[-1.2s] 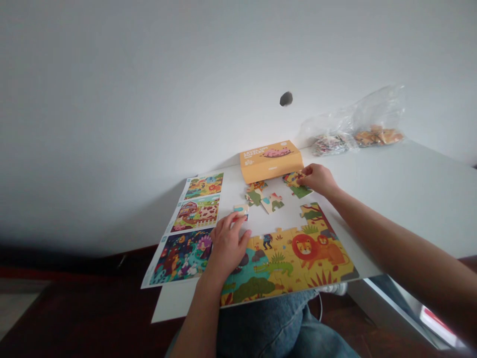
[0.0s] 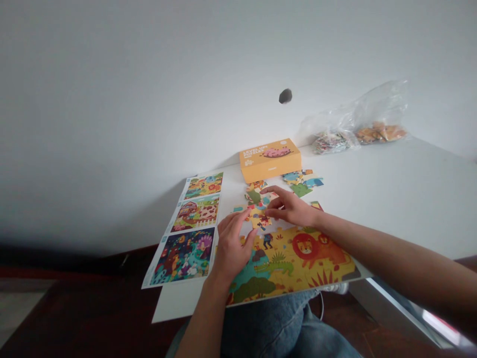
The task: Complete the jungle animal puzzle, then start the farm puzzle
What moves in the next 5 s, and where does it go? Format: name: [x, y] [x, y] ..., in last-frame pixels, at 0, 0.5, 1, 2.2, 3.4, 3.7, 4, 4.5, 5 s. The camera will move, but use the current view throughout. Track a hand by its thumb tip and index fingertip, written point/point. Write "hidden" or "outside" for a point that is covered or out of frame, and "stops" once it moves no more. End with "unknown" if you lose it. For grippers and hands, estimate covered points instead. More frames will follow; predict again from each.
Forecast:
cream puzzle piece with green bush: [271, 203] [271, 203] [271, 203] [271, 203] [271, 203] [272, 201] [274, 202] [280, 204] [278, 205]
left hand: [254, 228]/[252, 211] [253, 229]/[253, 211] [252, 231]/[256, 213] [248, 237]/[268, 237] [245, 239]/[267, 239] stops
right hand: [264, 214]/[262, 201] [265, 217]/[261, 208] [265, 221]/[262, 215] [266, 221]/[265, 217] [276, 196]/[276, 188] [273, 207]/[272, 196] [276, 207]/[268, 195] [278, 195]/[280, 194] [279, 208]/[284, 197]

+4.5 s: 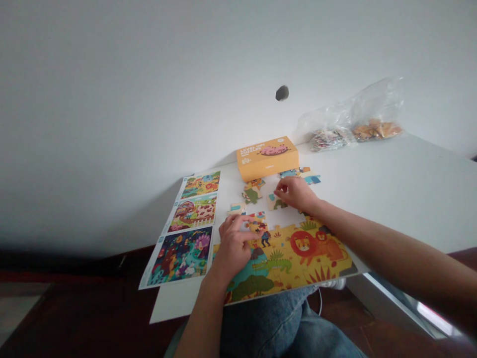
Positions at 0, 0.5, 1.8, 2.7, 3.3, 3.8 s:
cream puzzle piece with green bush: [277, 202] [275, 203] [276, 200] [272, 210] [269, 215] [289, 214]
right hand: [276, 193]/[277, 192] [277, 206]/[282, 195] [276, 208]/[270, 194] [273, 199]/[272, 195] [274, 203]/[270, 201] [291, 207]/[284, 204]

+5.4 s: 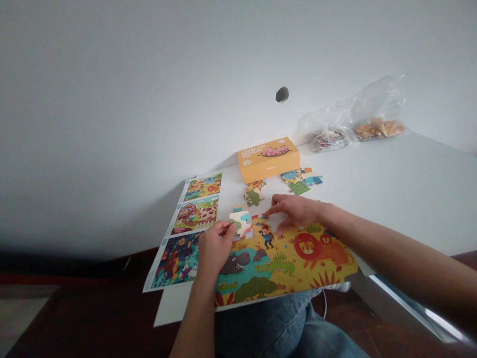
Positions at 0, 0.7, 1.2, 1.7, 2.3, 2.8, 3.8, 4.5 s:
cream puzzle piece with green bush: [241, 225] [264, 222] [268, 216] [271, 220] [279, 189] [274, 205] [277, 193] [277, 193]
blue puzzle piece with cream edge: [314, 181] [314, 181] [314, 181] [314, 181] [314, 181] [314, 181] [307, 178] [274, 217]
left hand: [235, 224]/[233, 227] [251, 227]/[254, 226] [256, 237]/[254, 220] [263, 244]/[262, 223] stops
right hand: [278, 233]/[263, 217] [268, 219]/[273, 220] [270, 210]/[277, 212] [274, 211]/[280, 215] [281, 184]/[287, 188] [277, 195]/[280, 198] [302, 179]/[308, 172] [276, 208]/[278, 209]

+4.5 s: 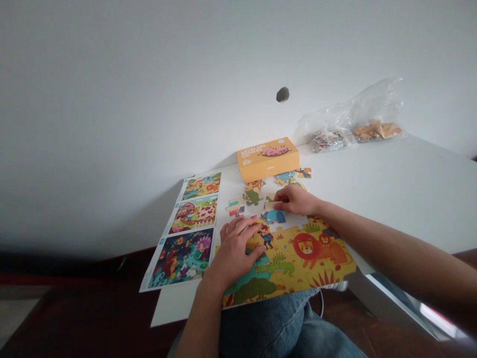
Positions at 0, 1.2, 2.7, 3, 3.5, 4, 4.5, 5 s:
blue puzzle piece with cream edge: [274, 217] [262, 212] hidden hidden hidden [310, 191] stops
blue elephant puzzle piece: hidden hidden hidden hidden [292, 178] [272, 214] [272, 216] [276, 215]
right hand: [275, 207]/[277, 209] [266, 205]/[262, 201] [283, 184]/[286, 173] [290, 184]/[292, 171] [292, 186]/[287, 173] [280, 221]/[262, 204] [275, 225]/[269, 209] [277, 225]/[275, 207]

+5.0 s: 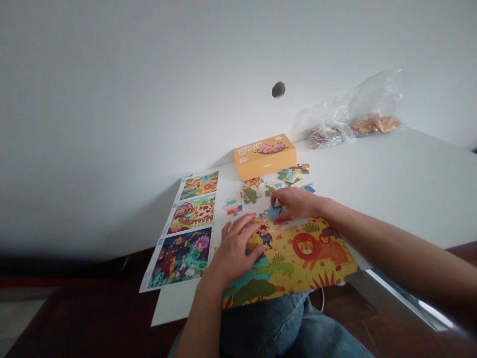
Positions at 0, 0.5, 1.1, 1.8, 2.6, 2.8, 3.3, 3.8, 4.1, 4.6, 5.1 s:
cream puzzle piece with teal and pink stripes: [233, 206] [233, 206] [233, 206] [233, 206] [233, 206] [233, 206] [233, 206] [233, 206] [233, 206] [234, 213] [234, 217]
left hand: [261, 245]/[263, 225] [262, 244]/[263, 220] [262, 245]/[269, 229] [262, 244]/[272, 227] [263, 246]/[276, 231] [263, 245]/[276, 232] [257, 240]/[271, 229] [257, 238]/[270, 229] [253, 232]/[258, 219] [241, 223]/[237, 218] [236, 223]/[230, 214]
right hand: [275, 222]/[273, 205] [273, 214]/[270, 204] [276, 217]/[279, 209] [273, 221]/[274, 206] [273, 221]/[276, 200] [279, 204]/[281, 189] [291, 182]/[300, 174] [294, 181]/[301, 173] [289, 173]/[292, 176] [286, 175]/[286, 171] [285, 177]/[284, 174]

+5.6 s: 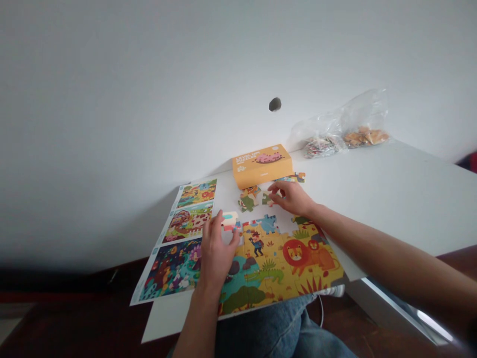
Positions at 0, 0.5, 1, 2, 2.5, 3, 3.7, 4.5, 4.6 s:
cream puzzle piece with teal and pink stripes: [230, 221] [275, 219] [283, 220] hidden hidden hidden hidden hidden hidden
green and blue puzzle piece: hidden [282, 183] [282, 183] [282, 183] [280, 187] [278, 203] [280, 217] [284, 205] [284, 205]
left hand: [234, 228]/[226, 210] [267, 249]/[273, 230] stops
right hand: [271, 195]/[269, 192] [275, 213]/[276, 213] [283, 213]/[285, 212] [295, 179]/[291, 177] [283, 190]/[278, 179] [276, 199]/[270, 193] [281, 212]/[273, 208] [279, 188]/[272, 174] [277, 190]/[270, 177]

